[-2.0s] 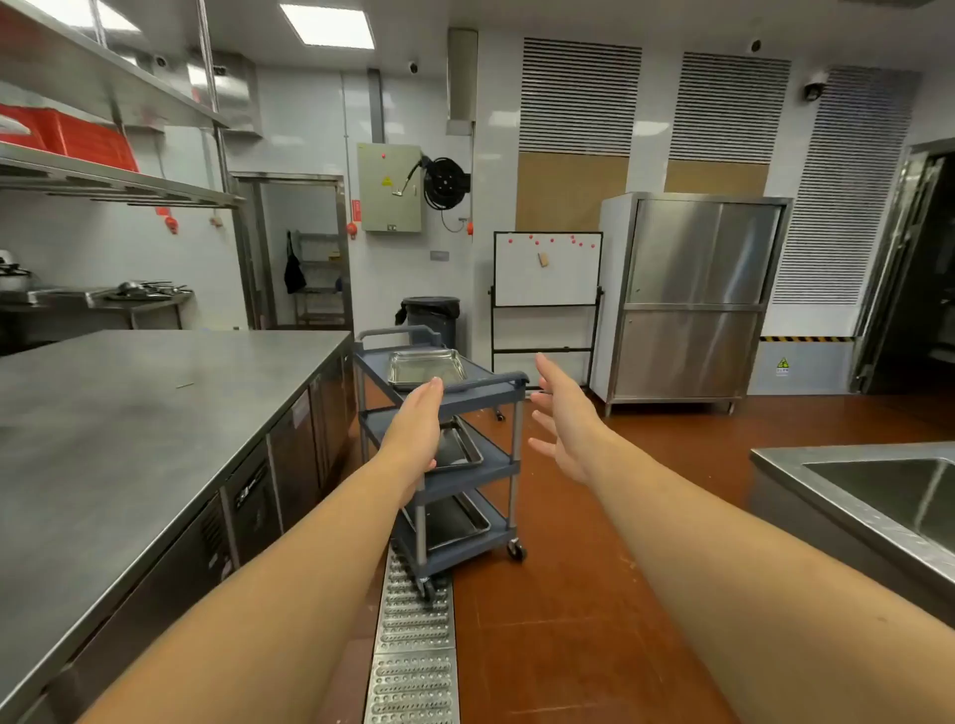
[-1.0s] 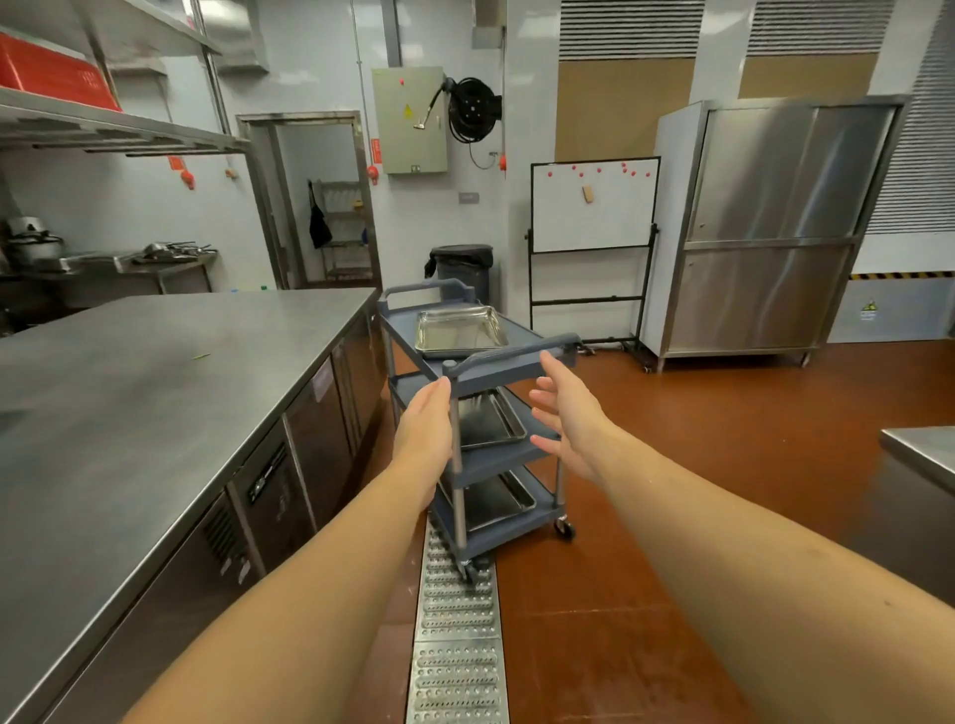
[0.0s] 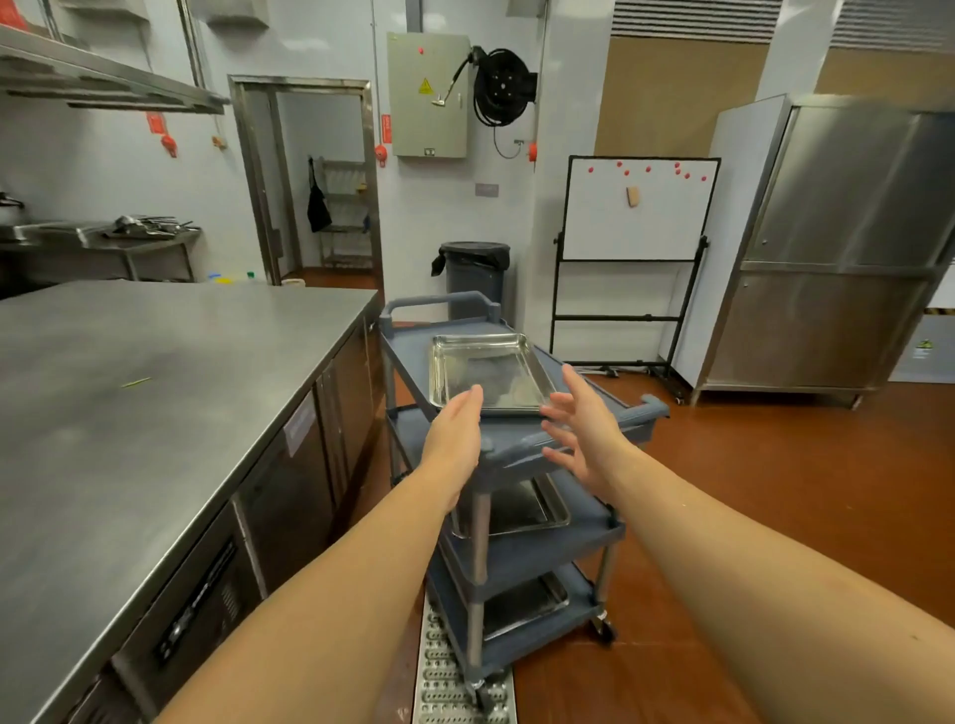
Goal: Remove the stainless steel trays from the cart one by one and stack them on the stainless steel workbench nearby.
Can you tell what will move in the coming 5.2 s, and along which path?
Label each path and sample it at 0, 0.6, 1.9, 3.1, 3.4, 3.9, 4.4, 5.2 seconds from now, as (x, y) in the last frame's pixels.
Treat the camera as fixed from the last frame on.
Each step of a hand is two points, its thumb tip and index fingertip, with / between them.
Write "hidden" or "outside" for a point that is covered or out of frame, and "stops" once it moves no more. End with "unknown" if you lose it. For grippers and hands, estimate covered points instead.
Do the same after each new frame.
stainless steel tray: (488, 373) (488, 373) (489, 366) (495, 348) (491, 349) (488, 348) (507, 329) (661, 330)
left hand: (473, 387)/(469, 388) (464, 349)/(463, 356) (477, 408)/(480, 408) (449, 360)/(442, 366) (447, 364)/(446, 363) (441, 353)/(439, 346) (452, 335)/(449, 332) (610, 336)/(614, 327)
right hand: (558, 372)/(544, 397) (528, 334)/(516, 357) (505, 401)/(501, 405) (512, 363)/(503, 360) (512, 344)/(521, 347) (547, 374)/(548, 376) (567, 356)/(569, 354) (746, 361)/(746, 358)

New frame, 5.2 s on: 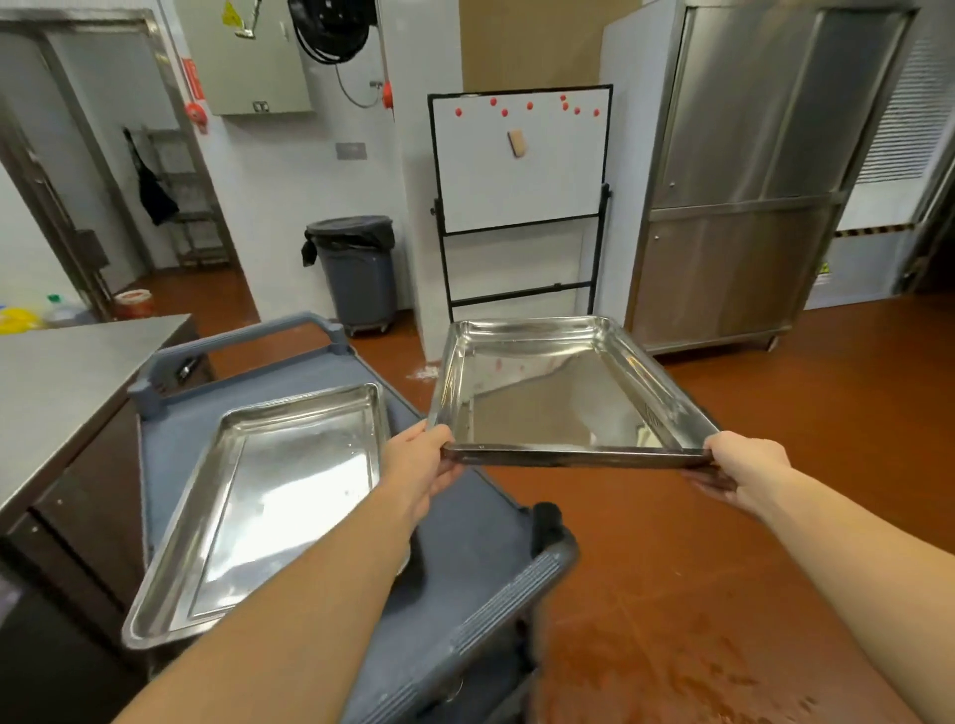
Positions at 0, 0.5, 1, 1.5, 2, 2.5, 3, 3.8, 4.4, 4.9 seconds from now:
stainless steel tray: (552, 393) (598, 357) (576, 312) (552, 272) (469, 266) (392, 261) (345, 252) (218, 276) (159, 298) (113, 316)
left hand: (453, 443)/(459, 424) (515, 400)/(518, 383) (524, 348)/(518, 337) (518, 301)/(513, 292) (443, 293)/(435, 288) (374, 284)/(372, 277) (340, 274)/(337, 267) (220, 300)/(215, 294) (169, 323)/(168, 326) (133, 343)/(125, 351)
right hand: (706, 458)/(705, 446) (723, 403)/(719, 398) (662, 333)/(661, 331) (614, 282)/(615, 280) (520, 266)/(519, 268) (441, 260)/(441, 262) (385, 252)/(385, 253) (262, 272)/(262, 271) (204, 292)/(210, 297) (181, 313)/(180, 312)

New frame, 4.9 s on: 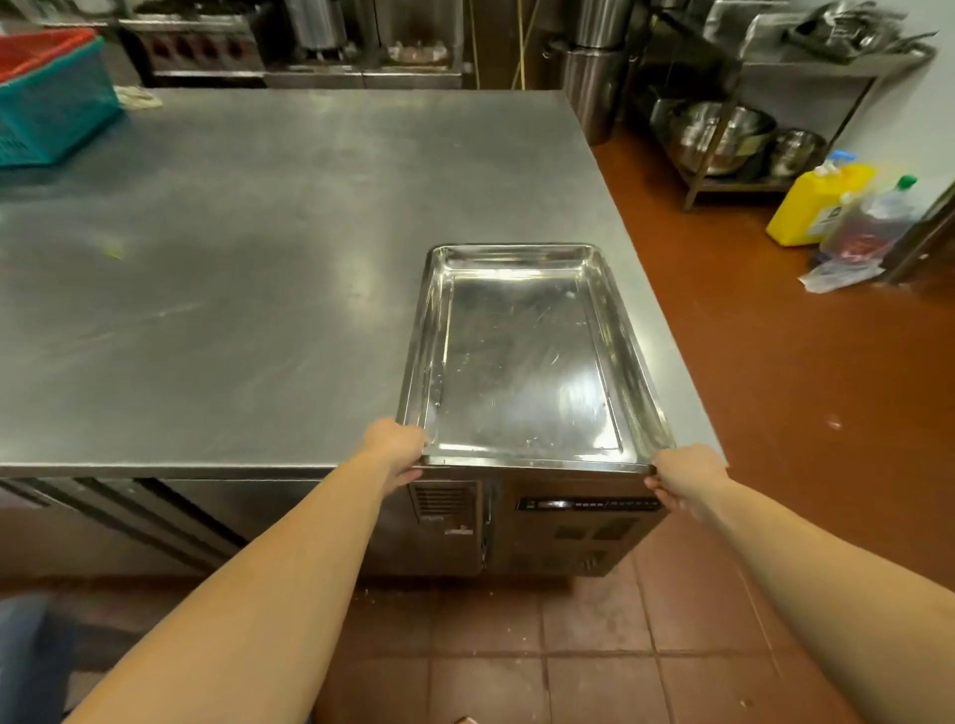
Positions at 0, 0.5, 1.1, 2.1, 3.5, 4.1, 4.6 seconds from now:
stainless steel tray: (525, 358) (525, 339) (412, 350) stops
left hand: (425, 440)/(420, 431) (427, 428)/(427, 419) (427, 366)/(422, 366) unknown
right hand: (662, 462)/(653, 464) (652, 429)/(646, 428) (549, 371)/(570, 350) unknown

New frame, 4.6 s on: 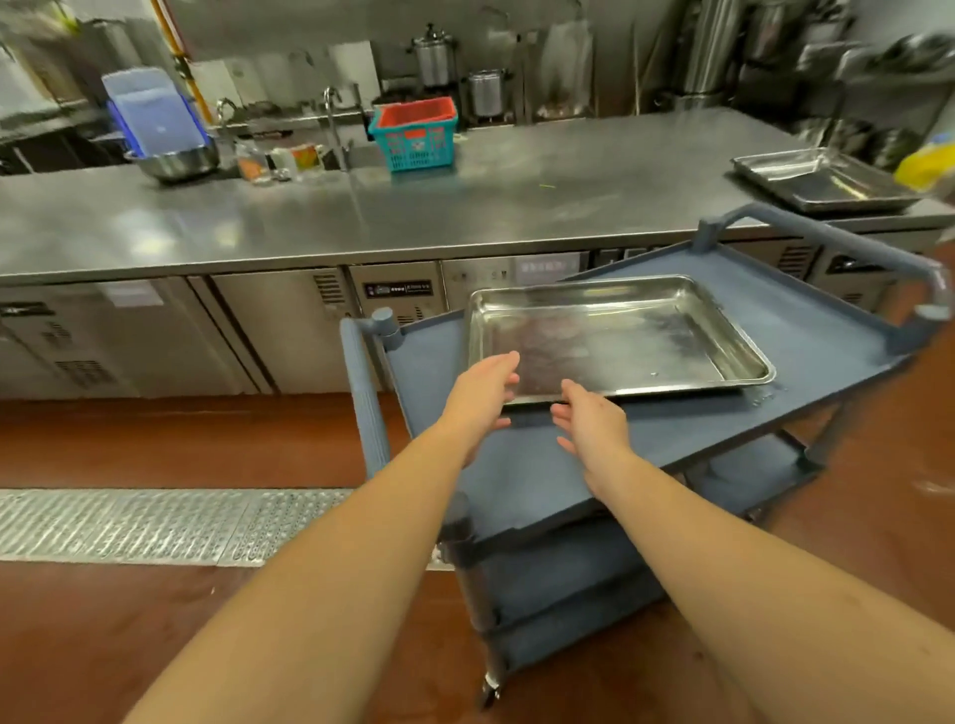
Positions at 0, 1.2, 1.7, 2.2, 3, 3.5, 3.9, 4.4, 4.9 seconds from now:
stainless steel tray: (609, 339) (609, 339) (596, 350) (603, 369) (620, 351) (618, 359) (660, 373) (872, 557) outside
left hand: (515, 353)/(516, 356) (429, 286)/(446, 293) (457, 339)/(477, 343) (471, 340)/(476, 346) (464, 309)/(475, 305) (486, 303)/(491, 319) (492, 319)/(497, 323) (590, 458)/(603, 459) (799, 719)/(791, 690)
right hand: (562, 383)/(557, 399) (460, 315)/(449, 322) (457, 375)/(467, 379) (477, 402)/(467, 395) (504, 342)/(514, 347) (493, 338)/(511, 343) (496, 357)/(523, 370) (585, 555)/(609, 561) outside

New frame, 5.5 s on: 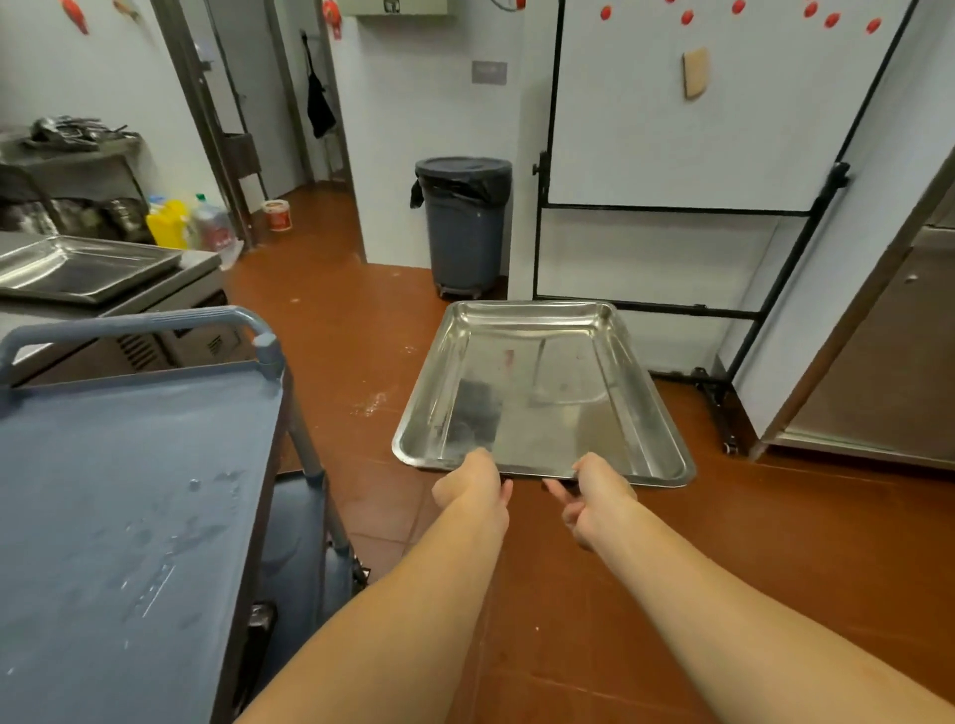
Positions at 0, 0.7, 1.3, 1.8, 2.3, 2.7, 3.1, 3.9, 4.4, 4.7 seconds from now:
stainless steel tray: (537, 388) (462, 268) (340, 234) (248, 225) (180, 237) (131, 250) (97, 245) (84, 247) (90, 254) (90, 254)
left hand: (491, 457)/(480, 464) (455, 302)/(447, 310) (339, 261)/(333, 268) (259, 246)/(255, 249) (207, 244)/(202, 251) (153, 257)/(149, 267) (118, 254)/(127, 261) (116, 260)/(128, 261) (67, 217)/(70, 234) (59, 204)/(57, 223)
right hand: (572, 478)/(568, 467) (497, 308)/(496, 309) (382, 261)/(379, 263) (297, 242)/(295, 246) (236, 240)/(232, 248) (185, 250)/(184, 258) (154, 248)/(154, 257) (144, 256)/(147, 260) (83, 205)/(89, 229) (78, 198)/(82, 224)

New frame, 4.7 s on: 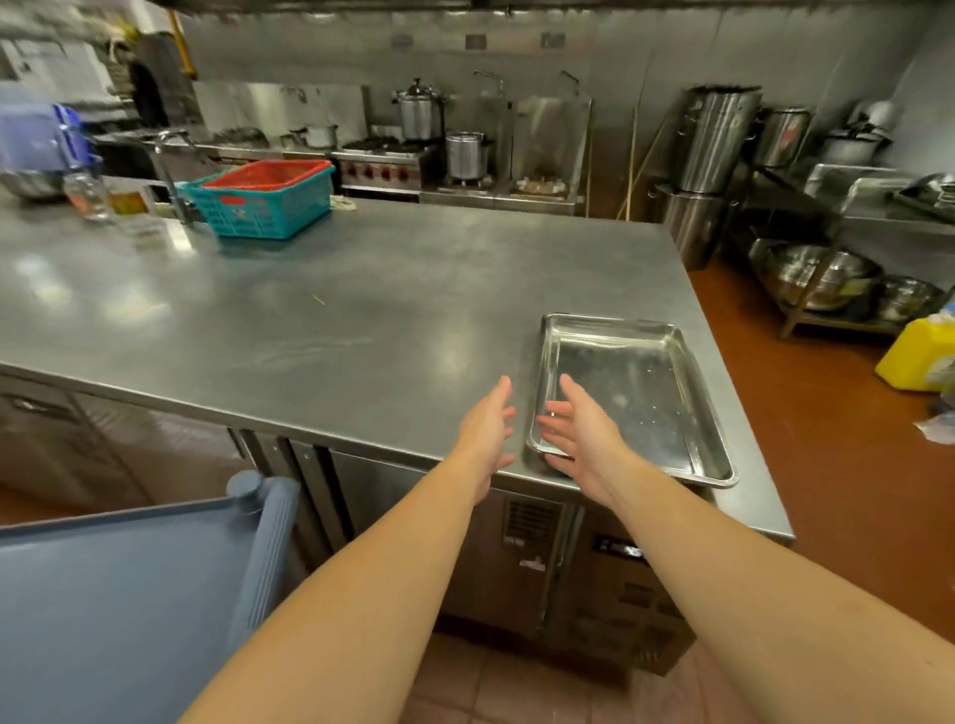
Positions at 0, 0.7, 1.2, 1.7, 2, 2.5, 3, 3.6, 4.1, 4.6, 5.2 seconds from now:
left hand: (506, 381)/(509, 390) outside unknown
right hand: (555, 382)/(537, 409) outside unknown

